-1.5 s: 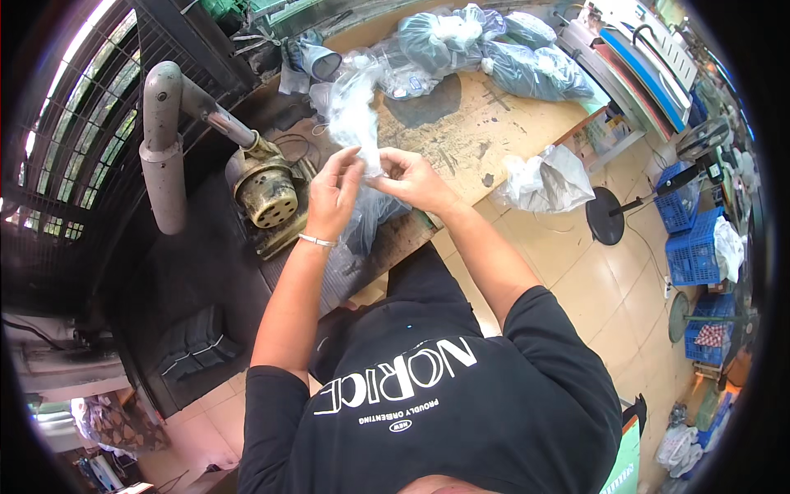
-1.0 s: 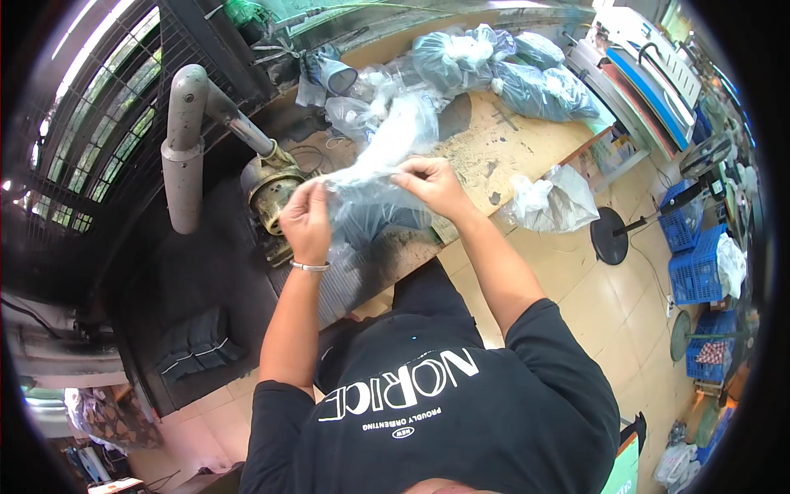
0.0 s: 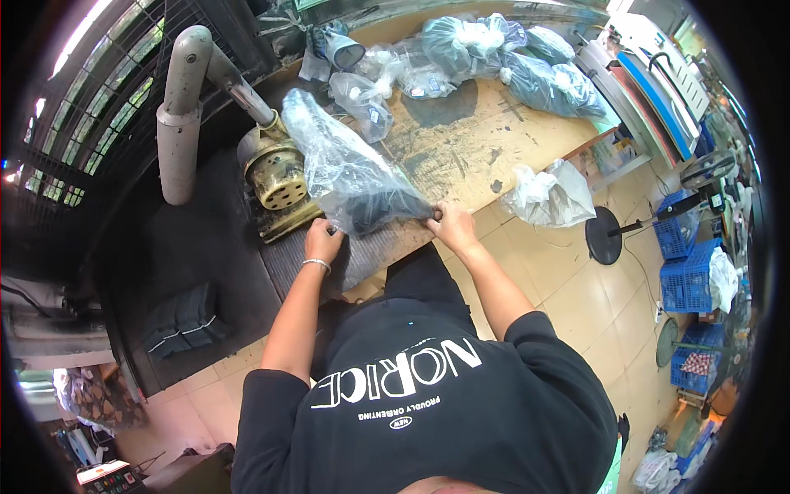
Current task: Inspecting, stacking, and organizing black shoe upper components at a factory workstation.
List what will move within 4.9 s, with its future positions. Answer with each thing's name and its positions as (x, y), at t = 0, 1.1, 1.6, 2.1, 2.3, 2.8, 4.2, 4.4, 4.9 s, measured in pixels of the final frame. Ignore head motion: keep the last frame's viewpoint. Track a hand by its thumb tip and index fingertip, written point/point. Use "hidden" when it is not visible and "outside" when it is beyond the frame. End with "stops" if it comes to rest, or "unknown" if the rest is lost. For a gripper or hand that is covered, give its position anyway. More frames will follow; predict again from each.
clear plastic bag: (352, 173) (373, 164) (383, 67) (349, 37) (386, 136) (501, 226) (513, 212) stops
thick stack of black shoe upper pieces: (380, 207) (380, 181) (383, 122) (383, 146) (383, 146) (383, 146) (383, 146) (349, 149) (357, 224)
white rubber band: hidden hidden hidden hidden hidden (367, 146) (367, 146) (361, 149) (369, 223)
left hand: (342, 231)/(333, 223) (335, 188)/(338, 196) (272, 40)/(268, 56) (449, 77)/(449, 53) (424, 92)/(430, 80) (476, 236)/(474, 223) (452, 238)/(460, 208) (413, 250)/(414, 213) (377, 257)/(346, 209)
right hand: (430, 222)/(434, 210) (446, 161)/(445, 163) (506, 17)/(497, 21) (516, 52)/(510, 6) (416, 186)/(401, 137) (523, 214)/(518, 206) (469, 188)/(477, 162) (370, 172)/(369, 127) (387, 243)/(358, 207)

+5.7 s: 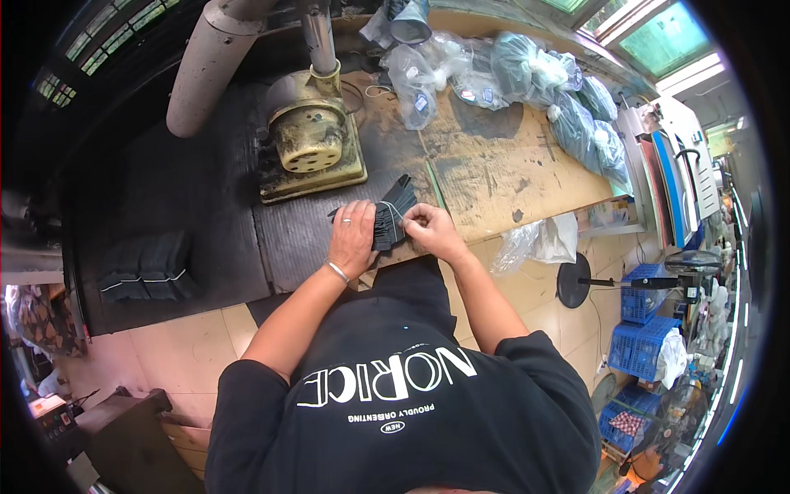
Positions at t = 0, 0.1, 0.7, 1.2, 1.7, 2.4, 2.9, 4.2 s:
thick stack of black shoe upper pieces: (389, 217) (389, 219) (350, 208) (354, 221) (345, 230) (363, 237) (362, 231) (391, 168)
white rubber band: (393, 212) (393, 213) (358, 201) (429, 145) (473, 146) stops
left hand: (375, 245)/(375, 204) (375, 245)/(374, 203) (349, 235)/(310, 199) (342, 248)/(328, 205) (344, 250)/(334, 206) (354, 261)/(358, 217) (354, 255)/(352, 209) (389, 134)/(382, 147)
right hand: (405, 222)/(406, 222) (405, 220)/(403, 224) (410, 185)/(402, 192) (433, 146)/(433, 147) (352, 211)/(350, 206) (382, 184)/(378, 176) (341, 194)/(350, 197) (393, 152)/(394, 149)

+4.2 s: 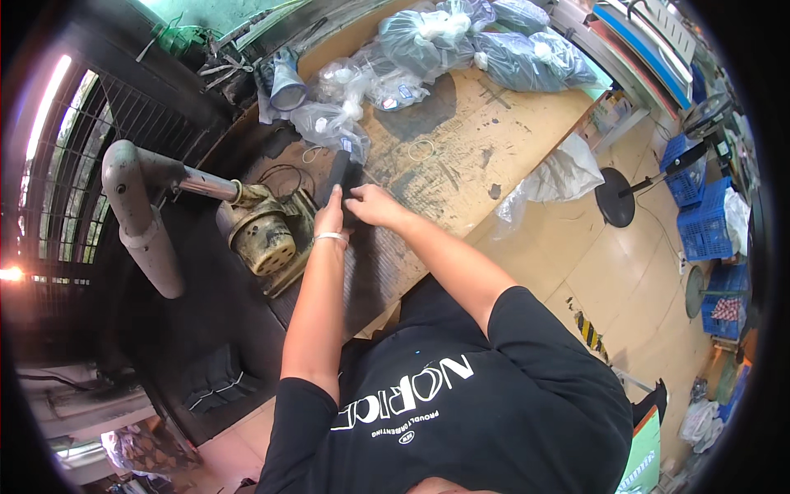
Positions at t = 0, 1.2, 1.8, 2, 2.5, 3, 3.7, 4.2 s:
thick stack of black shoe upper pieces: (351, 220) (356, 265) (354, 269) (350, 273) (337, 283) (327, 283) (333, 289) (206, 300)
thin stack of black shoe upper pieces: (341, 173) (341, 197) stops
left hand: (338, 186)/(345, 197) (348, 292)/(327, 268) (350, 297)/(319, 279) (344, 303)/(325, 282) (348, 297)/(317, 278) (339, 290)/(325, 278) (335, 303)/(324, 288) (215, 322)/(197, 314)
right hand: (348, 202)/(352, 195) (363, 283)/(349, 276) (358, 286)/(356, 287) (371, 294)/(367, 287) (352, 292)/(327, 268) (347, 280)/(322, 258) (356, 288)/(326, 267) (358, 315)/(333, 303)

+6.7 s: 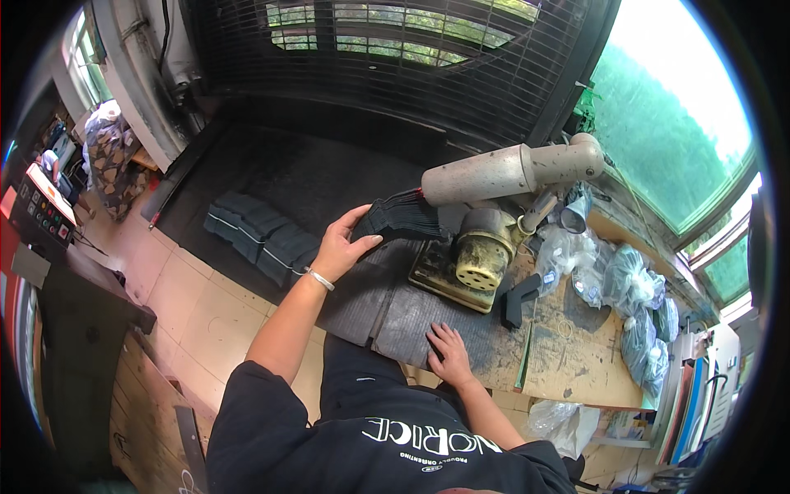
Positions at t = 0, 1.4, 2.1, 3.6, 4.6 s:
thick stack of black shoe upper pieces: (397, 220) (400, 216) (401, 212) (405, 199) (408, 189)
left hand: (379, 240)/(375, 209) (388, 236)/(385, 205) (392, 230)/(386, 202) (403, 218)/(397, 188) (407, 207)/(400, 179)

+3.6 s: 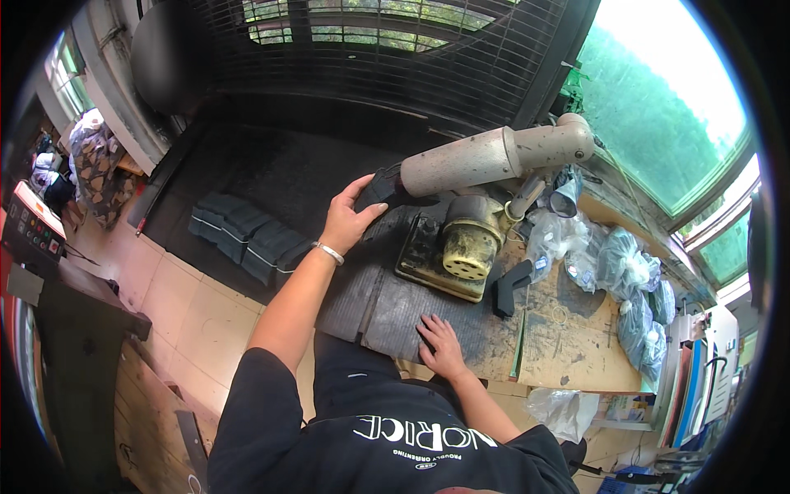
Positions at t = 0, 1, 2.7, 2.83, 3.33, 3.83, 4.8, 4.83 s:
thick stack of black shoe upper pieces: (385, 189) (388, 179) (376, 173) (370, 174) (369, 189) (368, 217) stops
left hand: (384, 209)/(377, 179) (388, 198)/(379, 169) (369, 203)/(358, 177) (363, 203)/(351, 177) (344, 222)/(340, 193) (342, 238)/(349, 221) (349, 226)/(359, 208) (349, 227)/(360, 208)

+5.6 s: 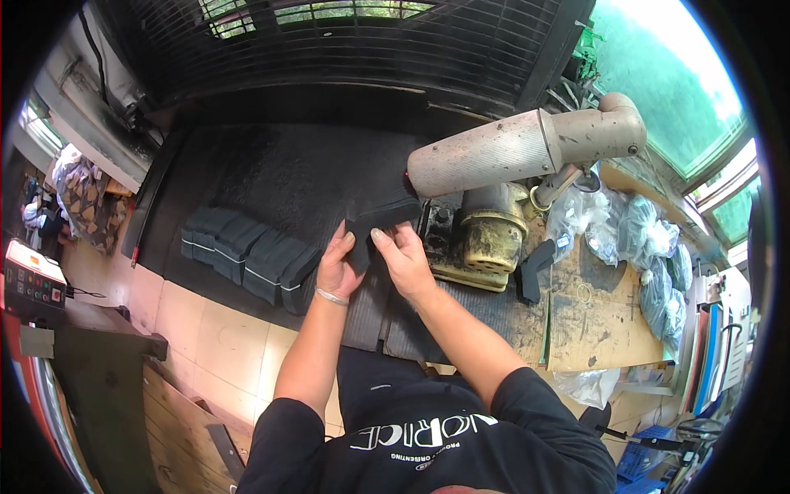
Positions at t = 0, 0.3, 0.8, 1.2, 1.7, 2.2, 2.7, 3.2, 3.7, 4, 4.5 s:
thick stack of black shoe upper pieces: (375, 219) (380, 210) (410, 264) (418, 298) (421, 292) (426, 295) (367, 186) (386, 151) (366, 163) (357, 173) (379, 163)
left hand: (351, 235)/(361, 211) (358, 227)/(361, 203) (396, 298)/(382, 270) (425, 319)/(418, 279) (422, 308)/(421, 291) (418, 304)/(413, 287) (367, 202)/(351, 185) (391, 175)/(376, 151) (363, 189)/(343, 163) (350, 198)/(331, 173) (393, 183)/(379, 165)
right hand: (376, 233)/(372, 211) (383, 220)/(375, 207) (404, 290)/(398, 265) (442, 316)/(432, 283) (432, 316)/(437, 281) (444, 326)/(458, 290) (445, 335)/(445, 309) (444, 331)/(444, 309) unknown

